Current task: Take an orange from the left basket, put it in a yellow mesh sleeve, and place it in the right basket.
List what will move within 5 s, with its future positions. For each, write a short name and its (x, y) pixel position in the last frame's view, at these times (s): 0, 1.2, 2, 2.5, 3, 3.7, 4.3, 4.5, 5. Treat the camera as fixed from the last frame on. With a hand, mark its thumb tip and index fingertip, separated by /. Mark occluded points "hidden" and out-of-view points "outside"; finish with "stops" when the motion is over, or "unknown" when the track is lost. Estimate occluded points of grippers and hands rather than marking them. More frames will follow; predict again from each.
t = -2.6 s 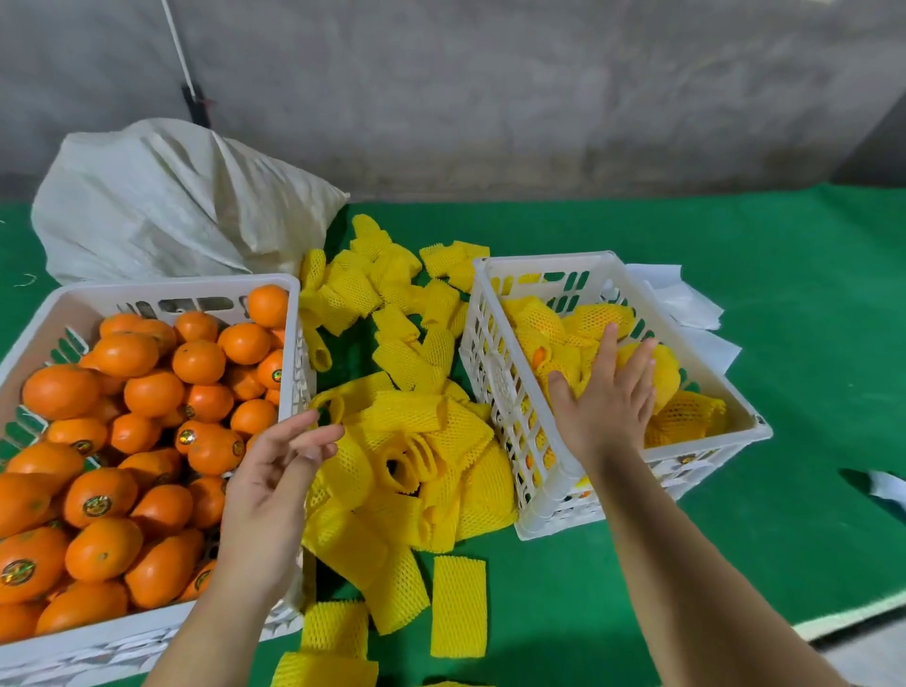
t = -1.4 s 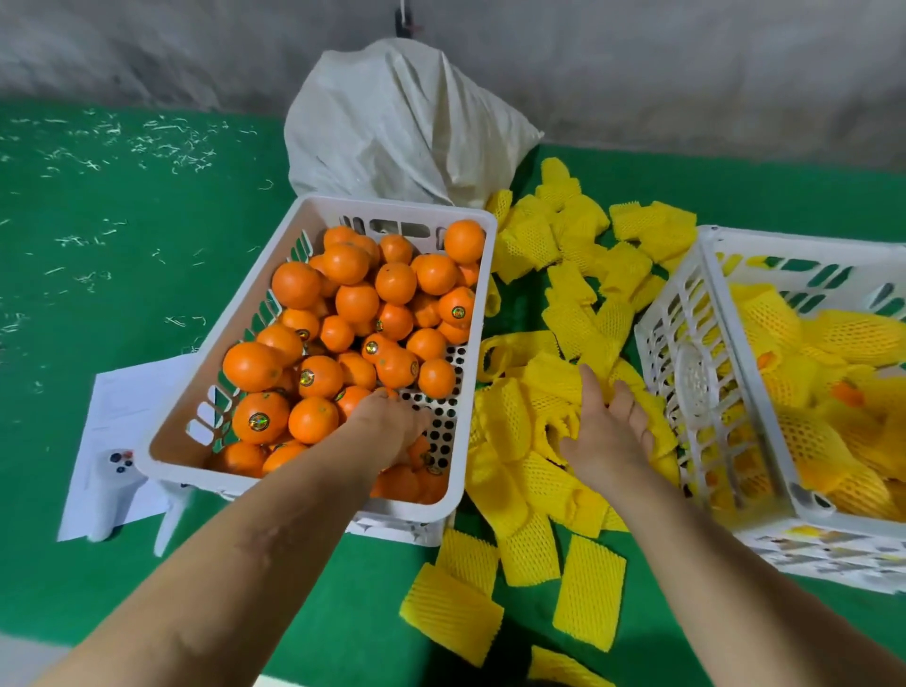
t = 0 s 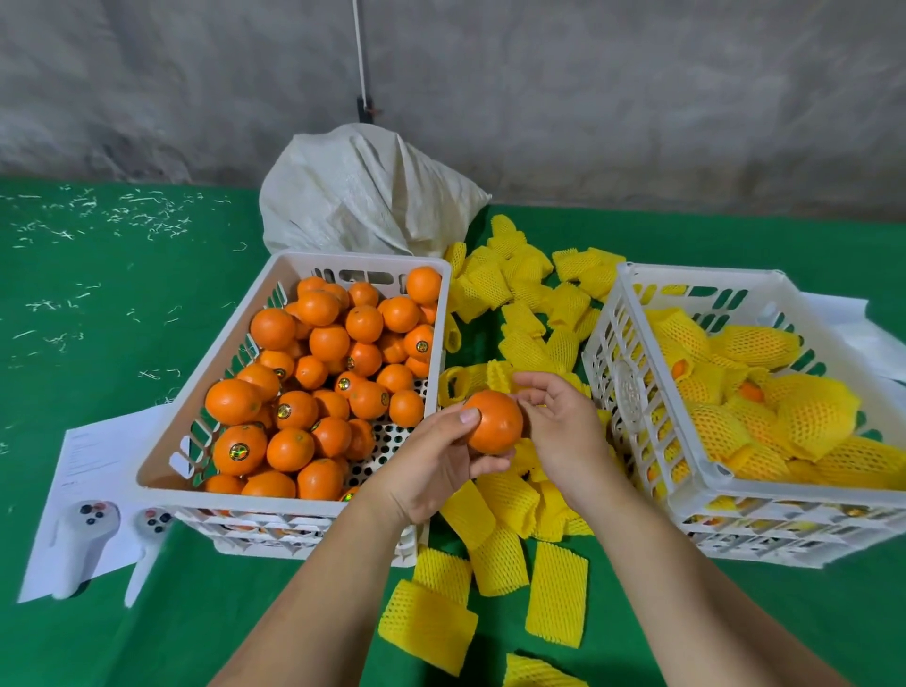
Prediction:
orange: (493, 421) (474, 404) (480, 406) (530, 393) (720, 362) stops
yellow mesh sleeve: (527, 411) (479, 383) (481, 396) (529, 385) (727, 355) stops
orange: (406, 408) (406, 408) (406, 408) (406, 408) (406, 408) (406, 408) (413, 417) (401, 359) (487, 416)
yellow mesh sleeve: hidden hidden hidden hidden hidden (545, 409) (501, 387) (511, 400) (503, 369)
left hand: (492, 413)/(507, 409) (482, 414)/(469, 386) (492, 432)/(460, 376) (505, 443)/(492, 374) (481, 412)/(497, 405) (398, 381)/(397, 352) (412, 422)/(408, 398) (422, 361)/(399, 363) (488, 414)/(495, 399)
right hand: (511, 397)/(509, 383) (497, 424)/(493, 378) (451, 421)/(497, 362) (515, 400)/(551, 358) (677, 385)/(766, 349) (548, 410)/(555, 390) (483, 385)/(499, 370) (522, 388)/(510, 376) (508, 389)/(511, 369)

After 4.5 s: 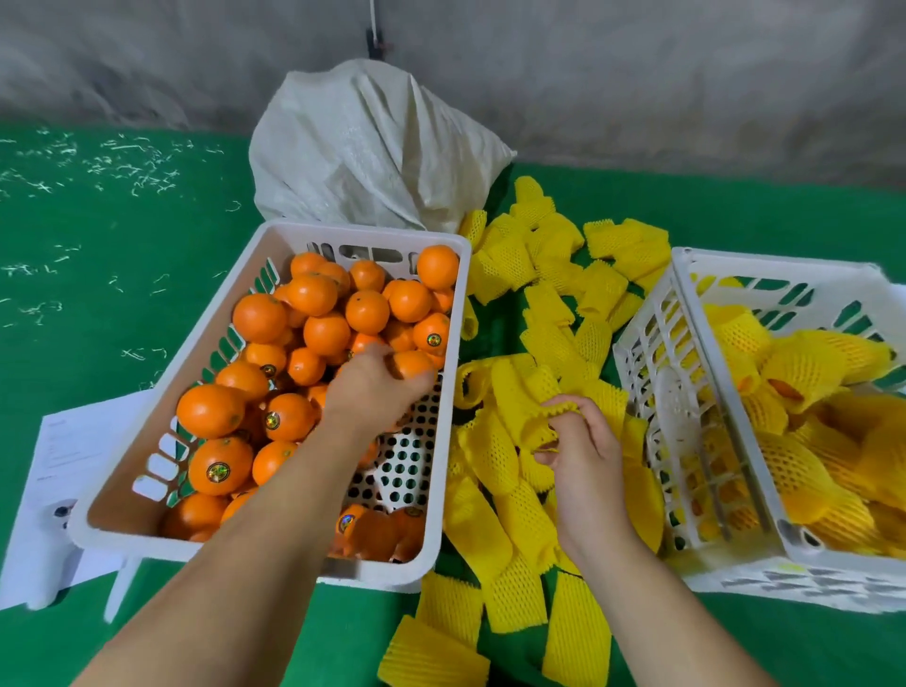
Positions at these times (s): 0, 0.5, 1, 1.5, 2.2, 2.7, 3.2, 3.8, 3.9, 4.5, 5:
orange: (409, 371) (520, 483) (515, 456) (509, 456) (495, 447) (474, 427) (549, 448) (697, 442) (716, 441) (814, 437) (814, 437)
yellow mesh sleeve: (538, 418) (529, 382) (528, 382) (498, 382) (498, 391) (474, 403) (534, 426) (815, 420) stops
left hand: (434, 367)/(407, 367) (525, 487)/(525, 437) (519, 469)/(492, 410) (530, 468)/(482, 382) (508, 447)/(494, 394) (479, 452)/(450, 401) (482, 456)/(495, 427) (493, 428)/(510, 413) (490, 429)/(507, 415) (439, 361)/(450, 353) (394, 438)/(411, 403)
right hand: (557, 416)/(543, 401) (541, 419)/(547, 399) (562, 426)/(561, 409) (558, 438)/(534, 405) (547, 454)/(523, 417) (506, 508)/(503, 465) (530, 446)/(569, 388) (740, 406)/(816, 390) (723, 406)/(805, 390) (595, 452)/(594, 388) (541, 370)/(542, 353)

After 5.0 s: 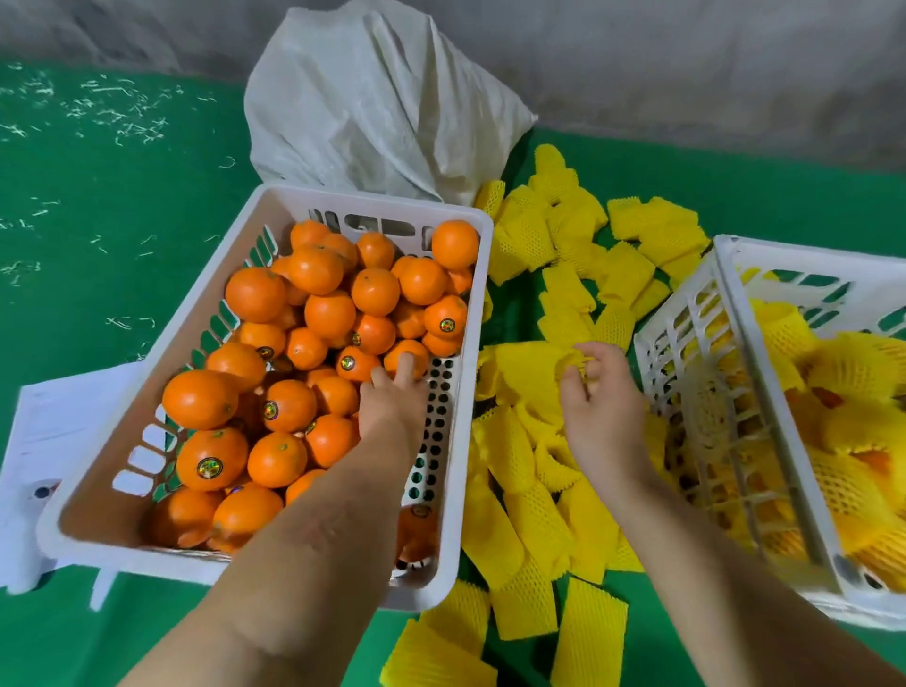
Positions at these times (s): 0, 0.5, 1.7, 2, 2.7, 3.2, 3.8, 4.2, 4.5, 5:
orange: hidden (462, 378) (549, 486) (575, 530) (604, 518) (679, 534) (903, 390) hidden hidden hidden
yellow mesh sleeve: (545, 373) (537, 364) (515, 354) (519, 381) (525, 371) (544, 387) (763, 344) (827, 312) stops
left hand: (400, 428)/(419, 390) (472, 358)/(461, 339) (552, 477)/(509, 384) (564, 481)/(523, 426) (577, 503)/(522, 410) (609, 503)/(554, 388) (565, 483)/(567, 445) (553, 449)/(560, 437) (532, 439)/(549, 434) (421, 466)/(422, 416)
right hand: (571, 369)/(572, 349) (566, 367)/(569, 379) (590, 458)/(580, 430) (595, 538)/(582, 503) (636, 554)/(634, 512) (723, 571)/(716, 434) (808, 393)/(891, 330) (806, 331)/outside (705, 406)/(776, 328) (529, 476)/(564, 412)

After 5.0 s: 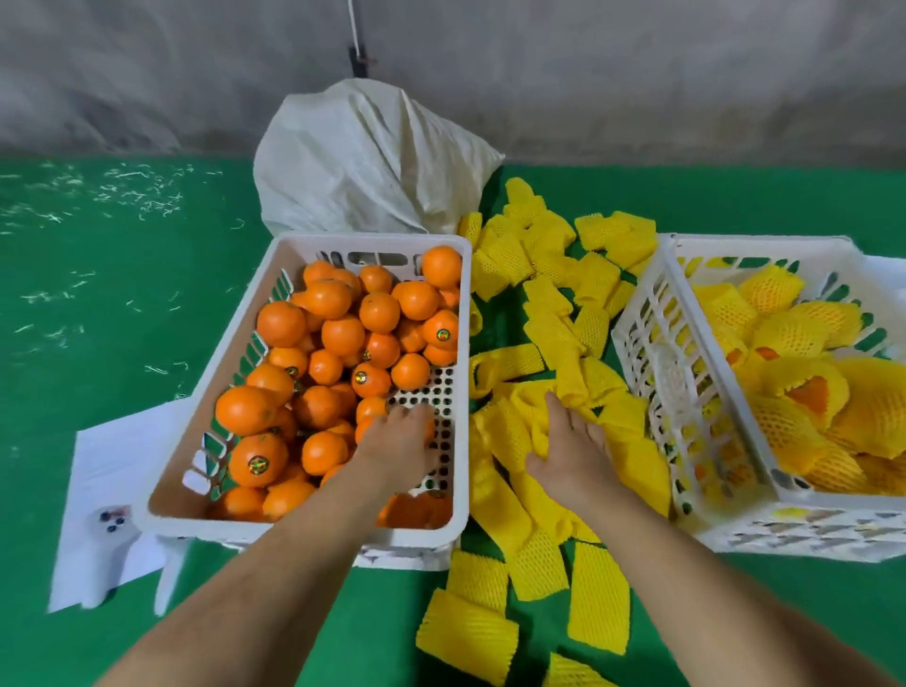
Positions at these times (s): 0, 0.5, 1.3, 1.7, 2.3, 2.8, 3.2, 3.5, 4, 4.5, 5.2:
orange: hidden (431, 513) (507, 416) (513, 441) (530, 421) (519, 405) (515, 394) (528, 403) (553, 399) (840, 363) hidden
yellow mesh sleeve: hidden (513, 417) (548, 386) (545, 386) (560, 372) (522, 384) (519, 384) (533, 398) (556, 399) (846, 361) (898, 457)
left hand: (433, 451)/(430, 411) (425, 513)/(415, 507) (499, 373)/(514, 376) (528, 408)/(530, 389) (557, 434)/(540, 371) (520, 417)/(501, 370) (532, 411)/(501, 380) (556, 432)/(512, 361) (553, 440)/(533, 365) (529, 420)/(529, 381) (526, 411)/(532, 393)
right hand: (526, 450)/(550, 394) (537, 438)/(539, 411) (532, 416)/(565, 367) (545, 404)/(577, 359) (563, 410)/(555, 391) (549, 440)/(542, 409) (558, 436)/(549, 412) (582, 428)/(567, 405) (527, 409)/(563, 352) (793, 370)/(848, 335) (744, 409)/(768, 368)

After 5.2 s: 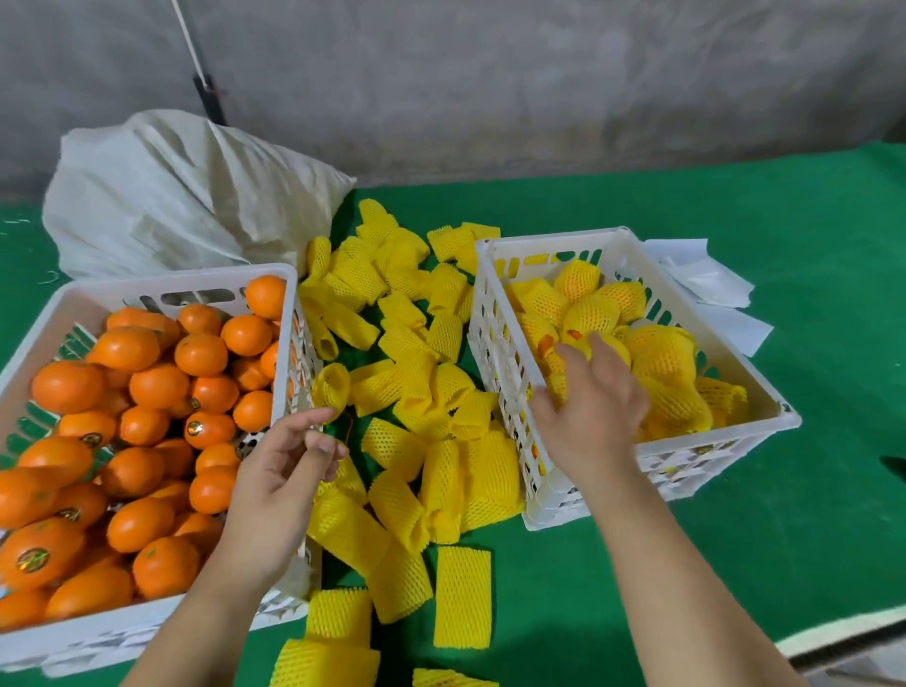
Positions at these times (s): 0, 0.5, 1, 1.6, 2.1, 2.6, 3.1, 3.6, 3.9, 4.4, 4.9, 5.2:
orange: (214, 489) (223, 495) (231, 500) (247, 426) (280, 483) (286, 438) (285, 445) (279, 441) (275, 440) (353, 428) (542, 245) hidden
yellow mesh sleeve: hidden (459, 441) (323, 438) (344, 403) (326, 408) (326, 388) (309, 402) (300, 409) (295, 427) (365, 422) (546, 243) (511, 266)
left hand: (325, 432)/(333, 412) (251, 421)/(250, 404) (245, 518)/(234, 464) (257, 424)/(262, 388) (272, 481)/(307, 454) (304, 429)/(255, 404) (320, 452)/(282, 416) (307, 448)/(294, 413) (303, 467)/(262, 405) (312, 466)/(323, 417) (297, 445)/(311, 424) (280, 424)/(293, 412)
right hand: (538, 388)/(555, 348) (439, 461)/(451, 424) (352, 424)/(339, 401) (354, 404)/(367, 382) (321, 428)/(332, 413) (336, 437)/(332, 418) (318, 443)/(314, 428) (342, 426)/(322, 392) (300, 489)/(296, 424) (330, 416)/(375, 388) (511, 254)/(566, 225) (468, 320)/(489, 253)

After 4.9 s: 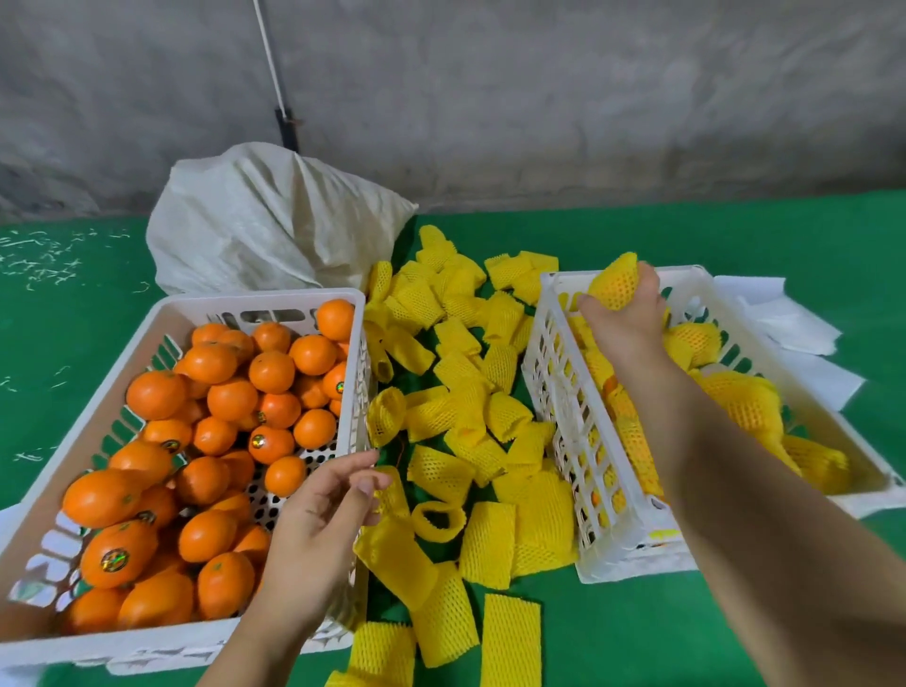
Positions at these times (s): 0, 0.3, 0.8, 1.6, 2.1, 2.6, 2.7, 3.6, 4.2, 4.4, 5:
yellow mesh sleeve: (613, 282) (574, 303) stops
orange: hidden hidden hidden (335, 511) (366, 490) (361, 494) (359, 480) (352, 466) (355, 468) (358, 468) (357, 460)
yellow mesh sleeve: hidden hidden (503, 417) (422, 425) (395, 417) (385, 436) (383, 436) (383, 434) (352, 453) (351, 459) (355, 461)
left hand: (362, 477)/(375, 456) (346, 454)/(359, 442) (316, 428)/(332, 420) (344, 498)/(346, 461) (361, 453)/(371, 444) (347, 460)/(363, 444) (338, 444)/(362, 437) (367, 489)/(336, 427) (365, 484)/(333, 437) (377, 494)/(350, 436) (377, 497)/(341, 445)
right hand: (579, 293)/(638, 265) (527, 355)/(554, 290) (498, 472)/(500, 393) (443, 427)/(434, 402) (407, 438)/(422, 409) (412, 468)/(406, 444) (401, 483)/(391, 460) (405, 492)/(394, 469) (395, 487)/(372, 454) (408, 485)/(372, 454) (397, 515)/(387, 475)

